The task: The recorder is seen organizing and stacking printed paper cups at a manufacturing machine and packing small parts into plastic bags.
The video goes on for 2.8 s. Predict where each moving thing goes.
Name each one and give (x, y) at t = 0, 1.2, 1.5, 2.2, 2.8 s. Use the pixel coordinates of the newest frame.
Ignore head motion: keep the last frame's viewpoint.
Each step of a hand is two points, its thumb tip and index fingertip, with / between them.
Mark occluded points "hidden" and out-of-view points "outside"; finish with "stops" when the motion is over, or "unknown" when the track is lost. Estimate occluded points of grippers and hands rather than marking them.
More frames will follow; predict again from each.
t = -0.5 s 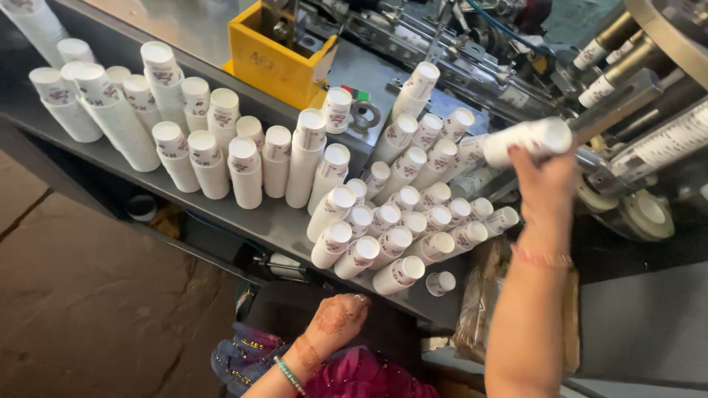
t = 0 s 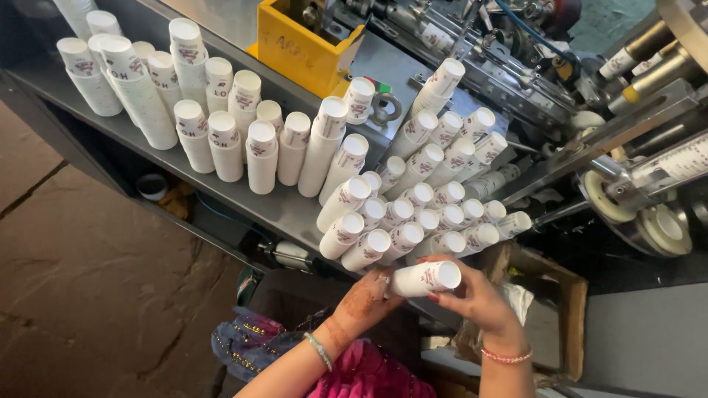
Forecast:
stack of printed white paper cups: (426, 279) (413, 268) (490, 223) (489, 148) (489, 148)
single printed white paper cup: (449, 284) (449, 284) (449, 284) (449, 284) (440, 306)
left hand: (401, 297)/(396, 269) (394, 281)/(391, 297) (405, 283)/(396, 301) (408, 296)/(403, 299) (417, 320)/(421, 315)
right hand: (434, 299)/(427, 262) (413, 282)/(428, 251) (479, 229)/(501, 208) (487, 257)/(490, 250) (447, 315)/(456, 297)

